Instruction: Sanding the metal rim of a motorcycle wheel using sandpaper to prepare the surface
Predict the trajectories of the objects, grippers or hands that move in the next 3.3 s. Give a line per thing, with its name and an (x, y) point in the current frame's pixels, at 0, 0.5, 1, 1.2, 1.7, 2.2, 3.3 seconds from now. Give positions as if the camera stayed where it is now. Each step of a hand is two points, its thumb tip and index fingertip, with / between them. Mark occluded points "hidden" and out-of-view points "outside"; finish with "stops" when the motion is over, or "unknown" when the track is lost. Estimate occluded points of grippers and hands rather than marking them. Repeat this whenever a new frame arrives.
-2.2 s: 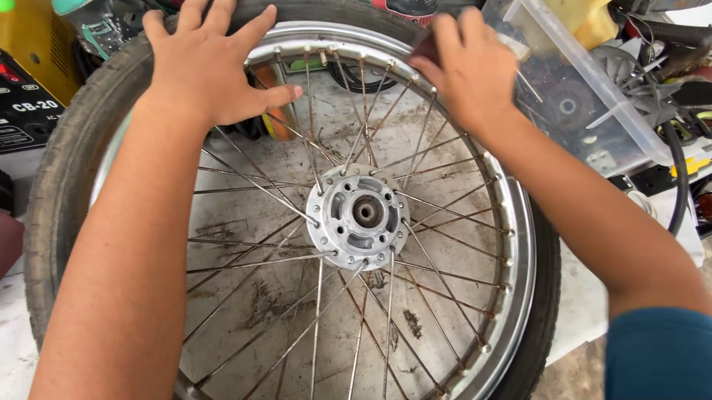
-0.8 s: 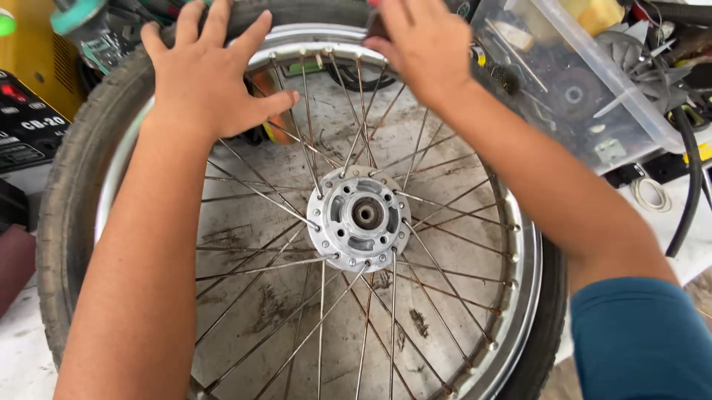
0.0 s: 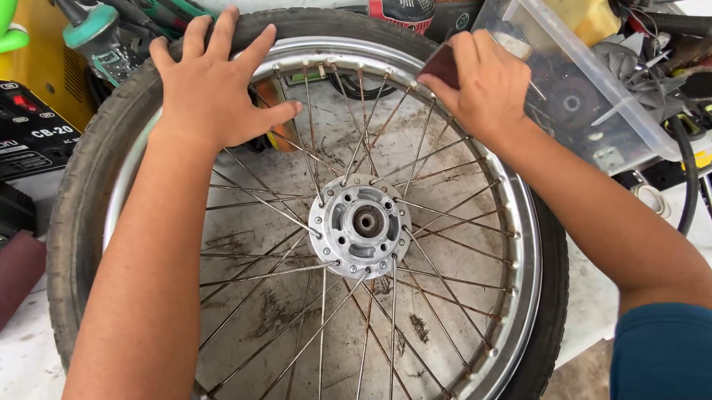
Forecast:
maroon sandpaper sheet: (442, 67) (430, 59) (397, 47) (411, 57) (430, 35) (373, 40) (399, 46)
right hand: (414, 77)/(457, 54) (404, 71)/(441, 43) (379, 60)/(416, 35) (388, 64)/(423, 47) (414, 40)/(449, 16) (357, 56)/(394, 32) (371, 66)/(393, 16)

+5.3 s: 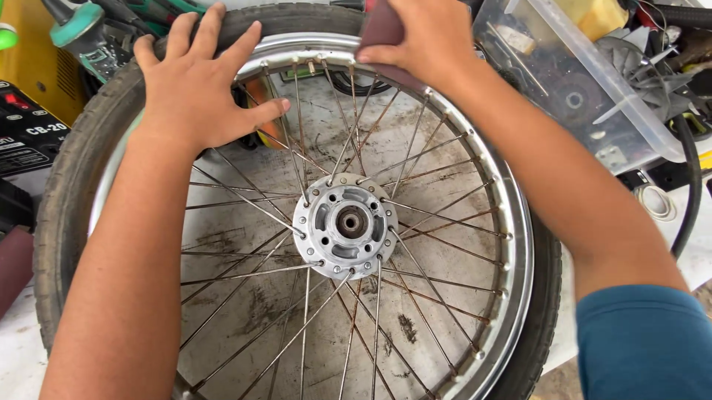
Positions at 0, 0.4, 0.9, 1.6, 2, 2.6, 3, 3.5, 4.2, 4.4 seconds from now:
maroon sandpaper sheet: hidden (384, 29) (517, 137) (501, 111) (499, 93) (571, 321) (559, 225) (559, 238) (558, 219) (562, 352)
left hand: (285, 105)/(257, 26) (285, 106)/(258, 25) (288, 103)/(258, 22) (538, 161)/(499, 105) (498, 137)/(496, 98) (559, 364)/(566, 299) (568, 281)/(558, 219) (561, 291)/(554, 232) (570, 282)/(554, 213) outside/(567, 331)

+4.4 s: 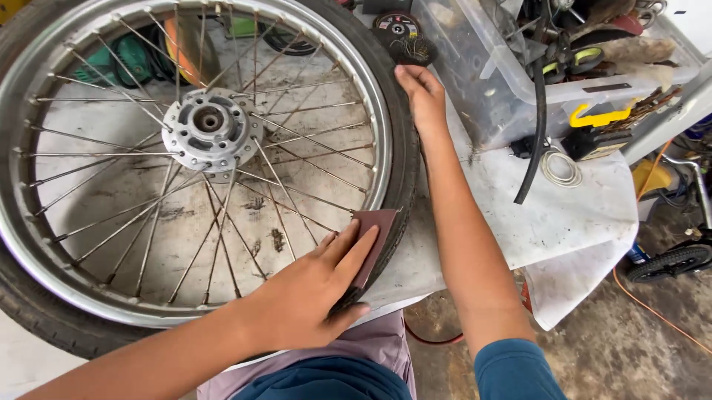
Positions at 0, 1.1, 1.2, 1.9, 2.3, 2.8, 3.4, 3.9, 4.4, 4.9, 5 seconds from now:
maroon sandpaper sheet: (372, 239) (410, 143) (418, 189) (413, 165) (357, 83) (394, 125) (346, 35) (345, 33) (339, 30) (333, 29) (356, 61)
left hand: (374, 300)/(377, 221) (441, 212)/(407, 136) (438, 270)/(413, 181) (412, 195)/(410, 152) (363, 101)/(363, 82) (240, 84)/(262, 56) (219, 82)/(237, 54) (214, 82)/(231, 54) stops
right hand: (399, 67)/(399, 68) (404, 75)/(404, 77) (403, 73)/(403, 76) (408, 83)/(407, 82) (426, 60)/(412, 57) (385, 109)/(405, 88) (353, 62)/(363, 22) (350, 59)/(360, 14) (343, 54)/(357, 18) (341, 53)/(348, 14) (354, 78)/(364, 41)

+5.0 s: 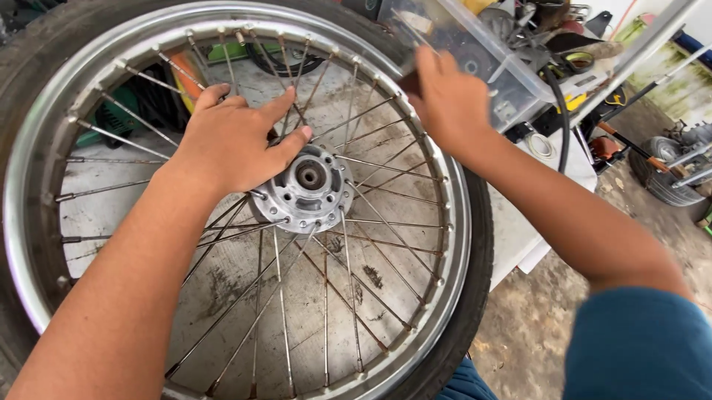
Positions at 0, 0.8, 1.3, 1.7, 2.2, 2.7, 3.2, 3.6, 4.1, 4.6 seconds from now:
maroon sandpaper sheet: (411, 82) (388, 65) (397, 75) (395, 68) (372, 49) (378, 54) (353, 39) (442, 52) (443, 94) (433, 100)
right hand: (407, 98)/(423, 63) (406, 80)/(405, 59) (415, 82)/(413, 77) (416, 75)/(409, 72) (383, 59)/(393, 50) (394, 65)/(400, 54) (374, 47)/(370, 35) (435, 57)/(450, 38) (421, 98)/(445, 50) (426, 124)/(423, 108)

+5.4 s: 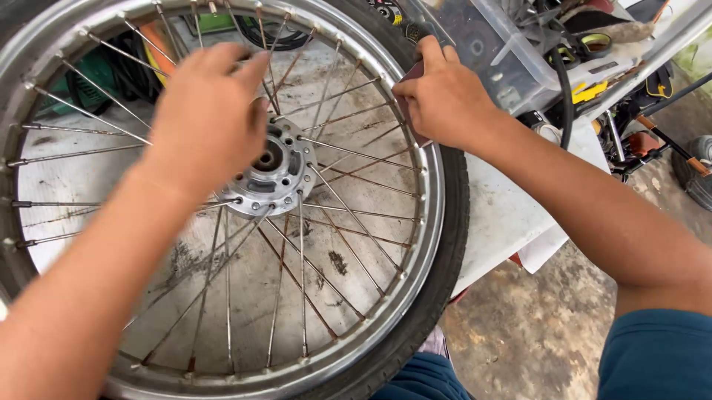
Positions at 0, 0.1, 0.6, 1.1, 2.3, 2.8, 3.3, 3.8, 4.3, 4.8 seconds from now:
maroon sandpaper sheet: (412, 98) (420, 116) (443, 126) (452, 92) (459, 132) (451, 107) (440, 90) (453, 112) (458, 160) (458, 132)
left hand: (286, 117)/(278, 68) (369, 150)/(349, 87) (478, 184)/(436, 126) (462, 122)/(431, 76) (445, 168)/(459, 139) (440, 154)/(437, 94) (432, 136)/(439, 79) (436, 152)/(448, 95) (451, 187)/(459, 130) (446, 176)/(463, 128)
right hand: (406, 98)/(397, 89) (415, 104)/(404, 86) (466, 46)/(440, 49) (456, 84)/(426, 57) (430, 74)/(428, 74) (433, 68)/(425, 67) (431, 75)/(422, 72) (429, 78)/(418, 71) (423, 72)/(411, 70) (418, 70)/(414, 84)

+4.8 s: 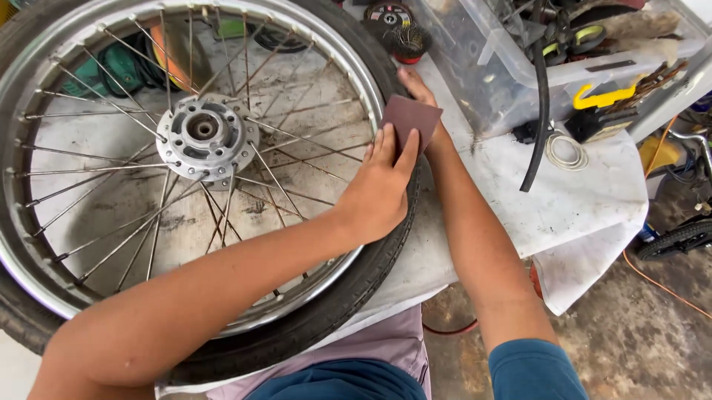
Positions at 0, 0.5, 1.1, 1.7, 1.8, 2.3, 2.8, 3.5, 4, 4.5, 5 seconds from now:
maroon sandpaper sheet: (408, 127) (375, 50) (350, 90) (357, 104) (356, 104) (374, 110) (381, 120) (387, 121) (384, 119) (381, 177) (463, 230)
left hand: (397, 173)/(412, 122) (373, 57)/(380, 45) (345, 98)/(340, 92) (372, 89)/(368, 95) (370, 89)/(367, 97) (380, 118)/(368, 126) (383, 128)/(374, 136) (389, 134)/(375, 143) (388, 133)/(370, 142) (386, 186)/(366, 192) (442, 251)/(436, 252)
right hand: (400, 68)/(398, 83) (408, 66)/(391, 66) (404, 69)/(388, 68) (404, 68)/(390, 71) (405, 69)/(390, 71) (406, 68)/(394, 74) (406, 66)/(397, 73) (405, 65)/(396, 71) (405, 64)/(397, 72) (403, 64)/(394, 66) (405, 65)/(393, 63)

